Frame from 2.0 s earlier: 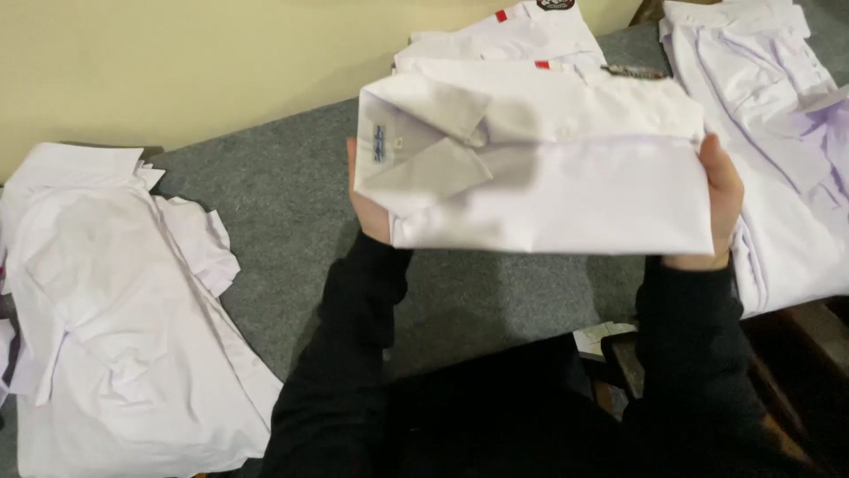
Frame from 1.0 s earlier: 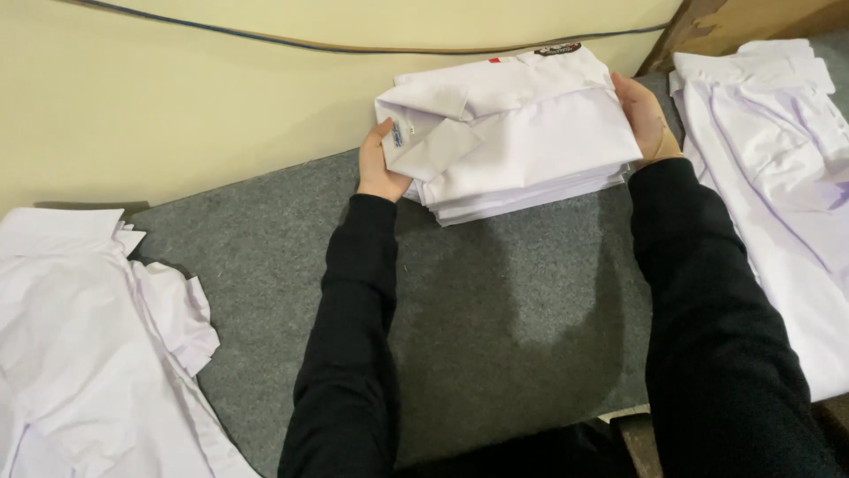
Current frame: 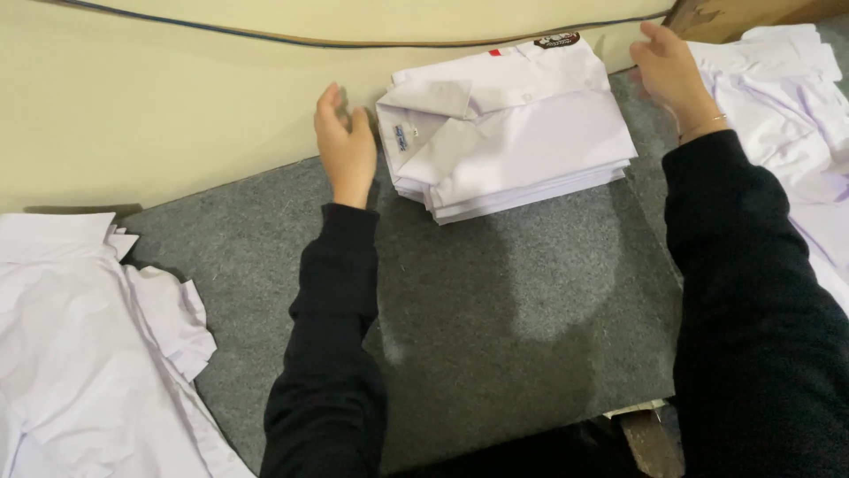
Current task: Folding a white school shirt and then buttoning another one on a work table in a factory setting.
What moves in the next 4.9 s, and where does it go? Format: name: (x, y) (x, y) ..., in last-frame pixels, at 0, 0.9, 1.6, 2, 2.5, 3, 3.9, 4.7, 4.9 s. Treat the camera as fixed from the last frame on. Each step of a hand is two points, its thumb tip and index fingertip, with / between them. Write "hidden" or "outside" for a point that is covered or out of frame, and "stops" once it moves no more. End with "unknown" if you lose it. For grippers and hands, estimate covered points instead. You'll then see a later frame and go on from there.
folded white school shirt: (504, 119) (504, 119) (504, 119) (504, 119) (504, 119) (504, 119) (504, 119) (490, 137) (492, 137)
left hand: (363, 109)/(346, 86) (462, 121)/(438, 97) (463, 128)/(437, 101) (464, 125)/(438, 102) (464, 124)/(438, 101) (464, 122)/(436, 99) (416, 107)/(395, 94) (374, 140)/(384, 170) (379, 138)/(401, 172)
right hand: (631, 47)/(640, 26) (521, 97)/(524, 72) (465, 126)/(458, 100) (483, 98)/(484, 69) (508, 81)/(511, 53) (530, 78)/(533, 55) (568, 52)/(562, 38) (576, 120)/(607, 137) (577, 121)/(608, 137)

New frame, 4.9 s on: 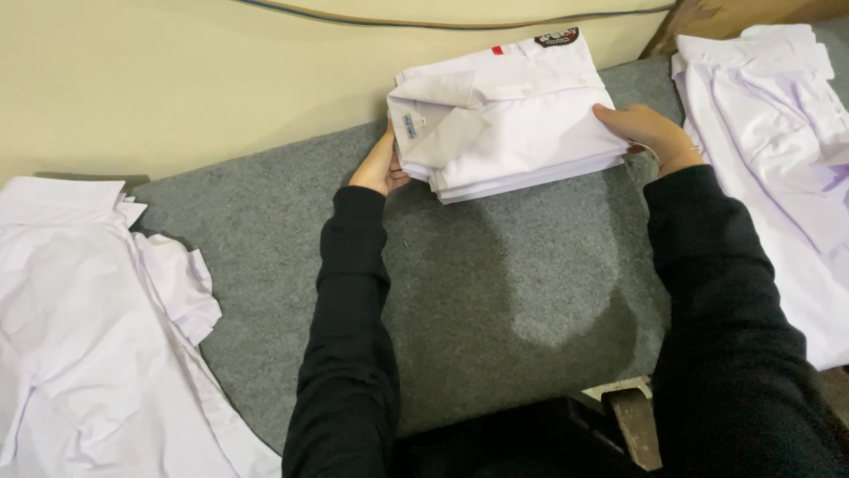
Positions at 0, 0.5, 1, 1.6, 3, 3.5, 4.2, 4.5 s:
left hand: (393, 112)/(411, 150) (406, 124)/(417, 142) (414, 134)/(420, 136) (408, 130)/(417, 135) (476, 96)/(434, 78) (447, 80)/(429, 57) (501, 139)/(457, 81) (475, 130)/(431, 78)
right hand: (587, 103)/(616, 122) (586, 95)/(612, 115) (598, 88)/(599, 104) (599, 96)/(604, 102) (524, 78)/(536, 50) (592, 42)/(606, 21) (550, 114)/(581, 69) (568, 105)/(593, 72)

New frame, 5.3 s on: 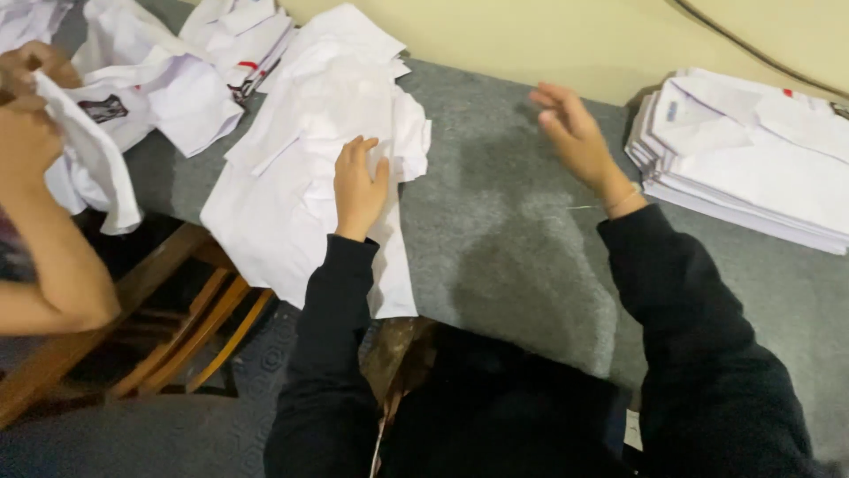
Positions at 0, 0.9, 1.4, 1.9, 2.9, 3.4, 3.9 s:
unbuttoned white school shirt: (316, 166) (358, 127) (427, 187) (671, 266) (641, 278) (625, 268) (602, 288)
left hand: (386, 163)/(378, 145) (376, 199)/(383, 190) (530, 283)/(539, 276) (632, 324)/(629, 290) (545, 301)/(549, 284) (590, 350)/(567, 369) (466, 267)/(464, 270)
right hand: (541, 117)/(542, 85) (431, 99)/(410, 113) (475, 89)/(453, 94) (641, 159)/(621, 147) (677, 133)/(697, 118) (827, 345)/(846, 333) outside

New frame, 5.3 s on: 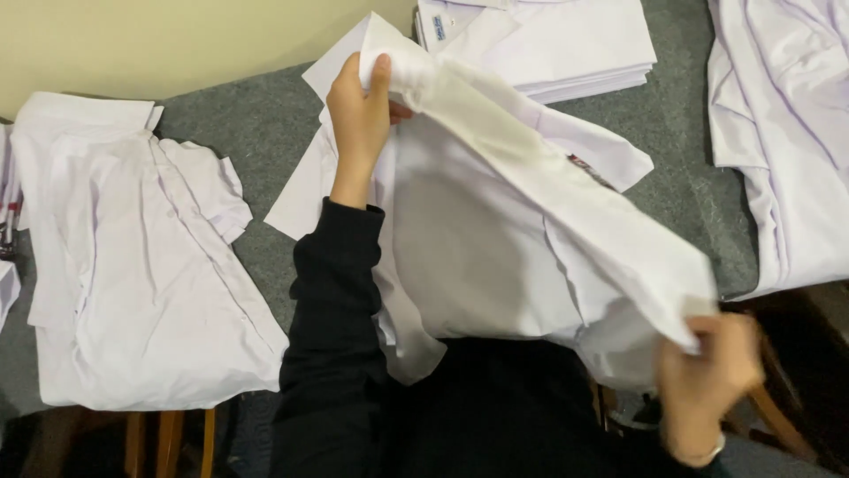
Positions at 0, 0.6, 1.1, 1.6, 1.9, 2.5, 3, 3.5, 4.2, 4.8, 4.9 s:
unbuttoned white school shirt: (484, 212) (457, 202) (465, 221) (462, 218) (460, 222) (467, 210) (470, 214) (459, 215) (451, 198) (443, 216) (448, 229)
left hand: (384, 61)/(388, 85) (383, 137)/(361, 128) (382, 146)/(364, 137) (384, 147)/(364, 136) (380, 145)/(361, 134) (392, 146)/(379, 137) (397, 143)/(379, 133) (317, 227)/(308, 236) (331, 236)/(320, 251) (318, 230)/(315, 239) (421, 223)/(417, 212)
right hand: (665, 337)/(671, 323) (580, 322)/(596, 297) (612, 345)/(615, 351) (623, 219)/(653, 196) (634, 164)/(647, 137) (685, 93)/(709, 75) (555, 170)/(552, 145) (506, 176)/(502, 157) (400, 236)/(397, 212) (457, 198)/(455, 160) (447, 179)/(436, 141)

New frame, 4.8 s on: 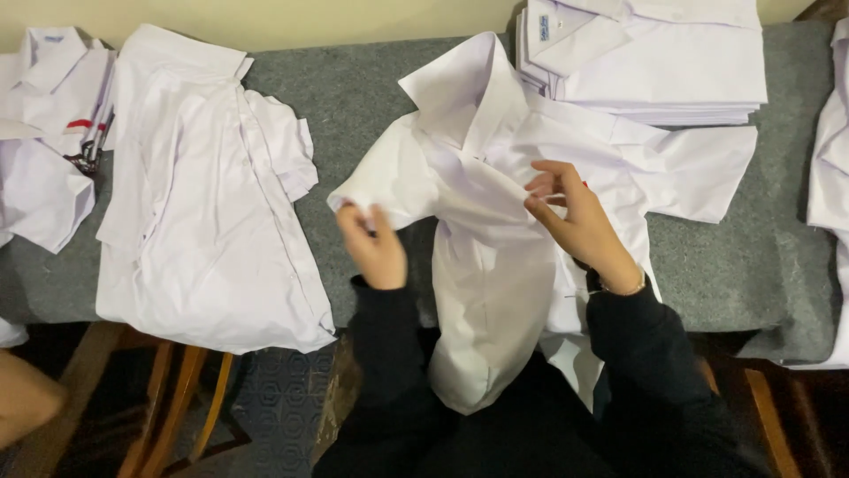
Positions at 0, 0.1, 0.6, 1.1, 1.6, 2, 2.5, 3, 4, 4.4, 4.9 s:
unbuttoned white school shirt: (511, 219) (516, 233) (520, 225) (527, 233) (521, 219) (519, 219) (518, 213) stops
left hand: (383, 209)/(378, 217) (487, 222)/(486, 211) (486, 231)/(470, 208) (518, 235)/(536, 204) (452, 209)/(466, 179) (458, 212)/(429, 152) (349, 219)/(300, 212) (410, 214)/(398, 180) (376, 134)/(369, 130) (334, 124)/(336, 125) (283, 57)/(262, 34)
right hand: (530, 204)/(536, 167) (530, 184)/(522, 144) (533, 168)/(522, 163) (530, 175)/(529, 169) (547, 160)/(547, 151) (551, 163)/(542, 146) (479, 210)/(470, 187) (481, 208)/(471, 186) (482, 205)/(471, 188) stops

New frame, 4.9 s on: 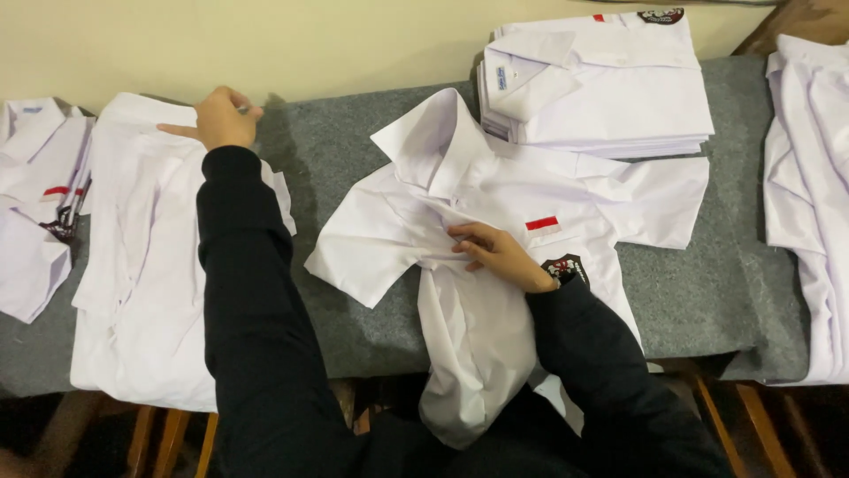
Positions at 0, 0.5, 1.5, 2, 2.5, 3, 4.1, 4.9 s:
unbuttoned white school shirt: (494, 250) (493, 248) (506, 250) (500, 323) (492, 333) (488, 300) (506, 269) (507, 268)
left hand: (259, 115)/(238, 95) (279, 134)/(261, 112) (489, 385)/(476, 384) (425, 454)/outside (373, 296)/(373, 289) (390, 190)/(387, 194) (377, 161)/(385, 176) (400, 179)/(370, 156)
right hand: (460, 243)/(447, 228) (470, 236)/(456, 221) (528, 358)/(544, 344) (619, 416)/(638, 429) (491, 326)/(498, 291) (500, 227)/(505, 219) (604, 171)/(608, 160) (615, 178)/(647, 154)

